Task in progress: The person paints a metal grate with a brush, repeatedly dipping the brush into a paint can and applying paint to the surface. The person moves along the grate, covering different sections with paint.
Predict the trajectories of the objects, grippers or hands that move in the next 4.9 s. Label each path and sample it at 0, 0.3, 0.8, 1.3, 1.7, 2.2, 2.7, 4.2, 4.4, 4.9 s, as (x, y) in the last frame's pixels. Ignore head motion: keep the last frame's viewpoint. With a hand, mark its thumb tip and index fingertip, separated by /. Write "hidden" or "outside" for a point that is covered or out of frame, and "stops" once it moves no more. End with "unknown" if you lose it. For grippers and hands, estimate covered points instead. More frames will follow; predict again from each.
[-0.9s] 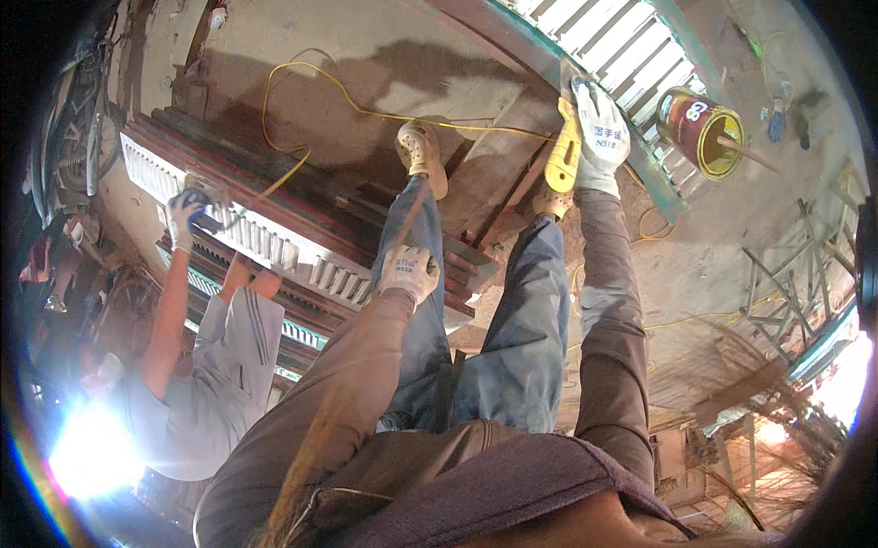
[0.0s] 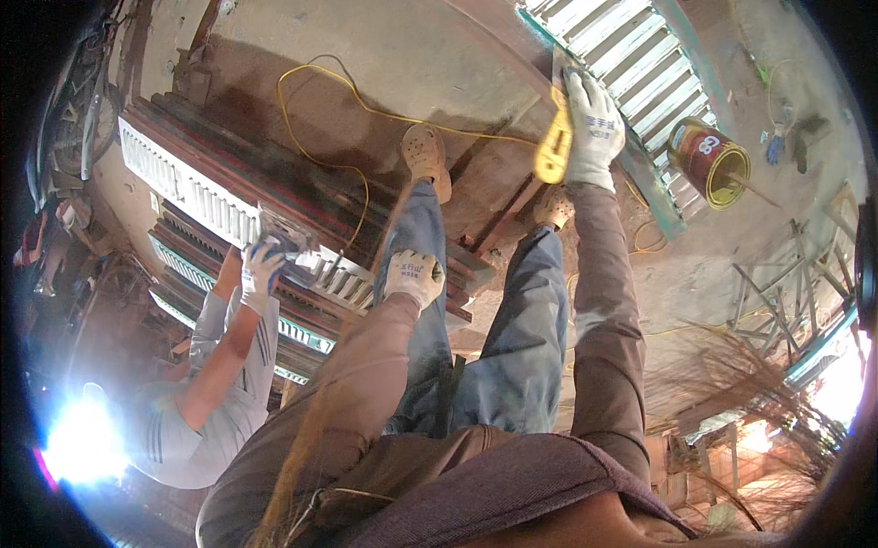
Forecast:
yellow-handled putty scraper: (557, 123) (530, 180) (539, 122) (546, 91) (500, 75) (534, 80) (495, 76) (484, 113) (416, 94) (363, 68)
left hand: (436, 269)/(429, 266) (436, 262)/(429, 260) (433, 268)/(427, 266) (438, 262)/(430, 262) (439, 267)/(433, 266) (439, 268)/(432, 268) (443, 267)/(437, 265) (318, 166)/(315, 162) (262, 57)/(252, 44) outside
right hand: (571, 104)/(571, 74) (545, 147)/(543, 122) (549, 97)/(547, 67) (558, 77)/(556, 48) (523, 48)/(521, 23) (546, 66)/(544, 34) (517, 60)/(508, 32) (480, 93)/(484, 68) (439, 74)/(446, 43) (393, 60)/(408, 32)

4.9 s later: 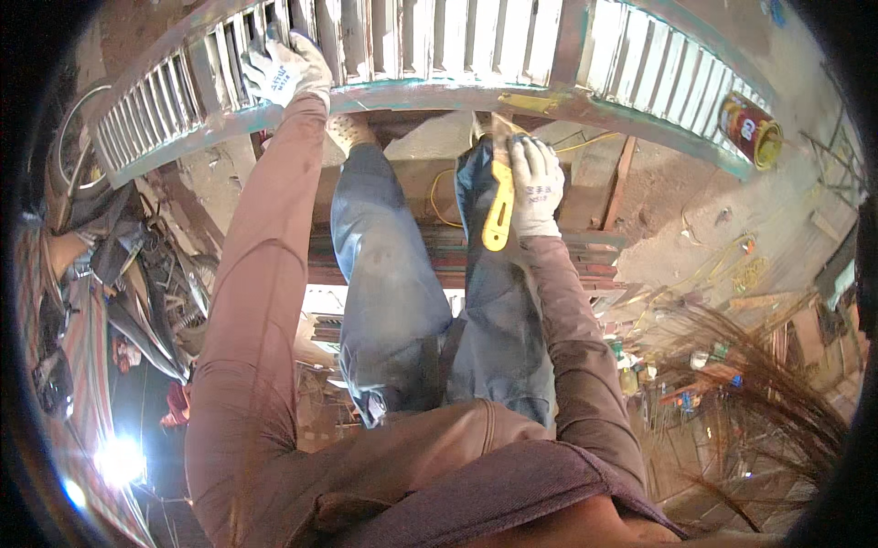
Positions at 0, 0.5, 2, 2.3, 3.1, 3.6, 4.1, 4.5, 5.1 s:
yellow-handled putty scraper: (501, 184) (486, 156) hidden (615, 260) (562, 213) (612, 248) (602, 175) (589, 141) (511, 49)
red paint can with yellow rim: (750, 133) (750, 133) (750, 133) (753, 137) (760, 136) (500, 79) (392, 43) (375, 38) (375, 38)
thin wooden stirring stick: (783, 148) (783, 148) (783, 148) (791, 149) (791, 146) (708, 79) (349, 22) (369, 51) (245, 161)
left hand: (299, 33)/(264, 38) (304, 34)/(279, 37) (741, 158)/(705, 112) (747, 168)/(720, 124) (752, 141)/(733, 93) (475, 103)/(452, 79) (405, 14)/outside (418, 46)/(397, 38) (336, 149)/(312, 124)
right hand: (516, 164)/(515, 140) (488, 141)/(498, 120) (530, 169)/(541, 148) (564, 222)/(567, 205) (577, 251)/(576, 237) (597, 241)/(599, 229) (567, 167)/(573, 152) (545, 141)/(554, 114) (456, 60)/(465, 42)

